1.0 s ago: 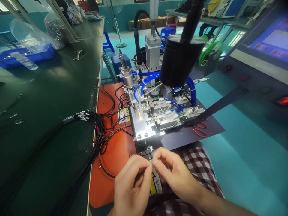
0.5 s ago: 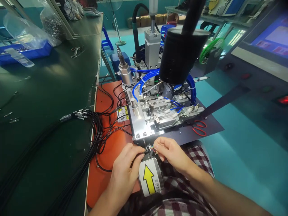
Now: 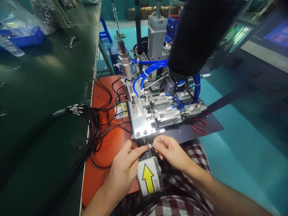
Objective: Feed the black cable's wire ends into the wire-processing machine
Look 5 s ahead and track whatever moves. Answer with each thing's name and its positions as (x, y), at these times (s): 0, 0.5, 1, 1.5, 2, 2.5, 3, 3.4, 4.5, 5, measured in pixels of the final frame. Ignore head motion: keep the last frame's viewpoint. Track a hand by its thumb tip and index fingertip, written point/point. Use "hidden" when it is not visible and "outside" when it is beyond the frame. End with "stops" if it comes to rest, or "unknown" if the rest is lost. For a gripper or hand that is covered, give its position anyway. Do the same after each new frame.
black cable with stripped wire ends: (99, 167) (102, 164) (103, 163) (104, 163) (104, 163) (104, 163) (102, 165) (102, 164) (98, 167) (101, 167)

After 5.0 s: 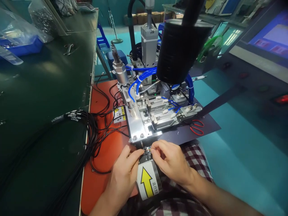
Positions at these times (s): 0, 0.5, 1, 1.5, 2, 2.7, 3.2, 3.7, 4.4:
black cable with stripped wire ends: (98, 172) (99, 173) (95, 175) (96, 178) (83, 212) (80, 208) stops
left hand: (137, 156)/(145, 152) (134, 165)/(145, 152) (136, 161)/(146, 150) (137, 162)/(147, 151) (132, 169)/(141, 155) (120, 185)/(122, 163) (118, 162)/(120, 143) (89, 188)/(100, 172) (128, 177)/(131, 173)
right hand: (153, 149)/(152, 154) (151, 143)/(153, 151) (149, 143)/(152, 152) (150, 143)/(153, 152) (149, 143)/(152, 152) (170, 147)/(165, 154) (170, 156)/(167, 165) (185, 159)/(184, 166) (152, 204)/(144, 205)

